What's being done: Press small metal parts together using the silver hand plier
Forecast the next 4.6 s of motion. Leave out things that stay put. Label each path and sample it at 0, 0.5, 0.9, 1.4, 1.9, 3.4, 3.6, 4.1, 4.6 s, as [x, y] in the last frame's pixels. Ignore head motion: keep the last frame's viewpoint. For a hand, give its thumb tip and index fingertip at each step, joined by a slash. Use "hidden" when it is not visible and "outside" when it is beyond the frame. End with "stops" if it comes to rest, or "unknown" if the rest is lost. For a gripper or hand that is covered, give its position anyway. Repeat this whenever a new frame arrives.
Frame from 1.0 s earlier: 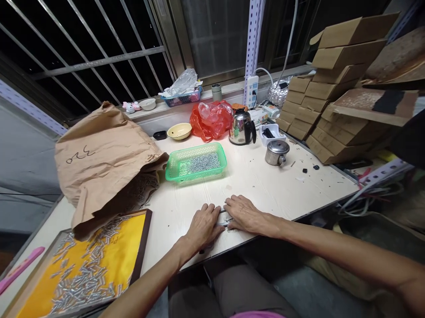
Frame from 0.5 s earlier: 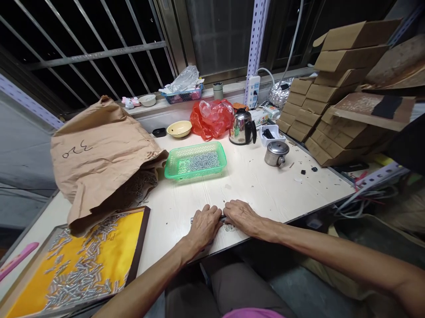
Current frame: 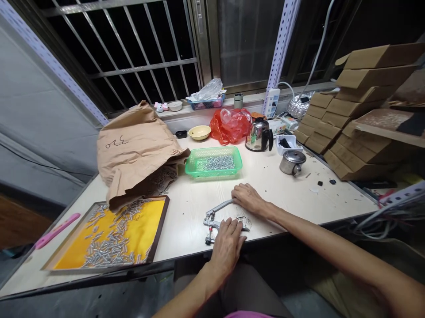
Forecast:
silver hand plier: [215, 223] [215, 219] [216, 225] [216, 225] [216, 222] [219, 223] [219, 222] [224, 219] [234, 218]
left hand: [241, 236]/[243, 223] [226, 265]/[228, 260] [128, 222]/[132, 223] [133, 215]/[136, 217] [130, 212]/[132, 215] [214, 231]/[208, 240] [216, 230]/[209, 240] [220, 228]/[222, 217] [233, 227]/[235, 215]
right hand: [235, 199]/[236, 199] [209, 239]/[211, 242] [207, 177]/[205, 178] [220, 201]/[215, 198] [233, 229]/[228, 230] [231, 232]/[224, 199] [230, 229]/[226, 203] [231, 227]/[225, 211] [240, 228]/[240, 217]

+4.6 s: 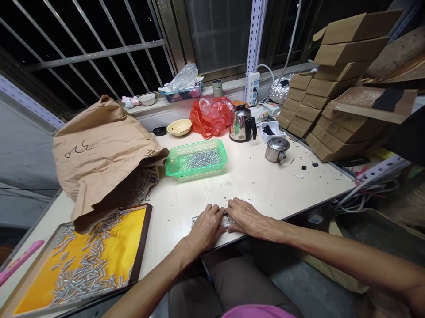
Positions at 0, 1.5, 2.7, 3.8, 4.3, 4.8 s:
silver hand plier: [222, 220] [203, 225] [203, 234] [205, 225] stops
small metal pin: hidden hidden [157, 242] [197, 239] stops
left hand: [223, 227]/[225, 215] [235, 280]/[237, 267] [158, 234]/[158, 240] [202, 237]/[194, 247] stops
right hand: [231, 228]/[229, 217] [200, 249]/[200, 250] [226, 236]/[222, 237] [228, 222]/[224, 227] [223, 229]/[214, 200] [222, 226]/[221, 209]

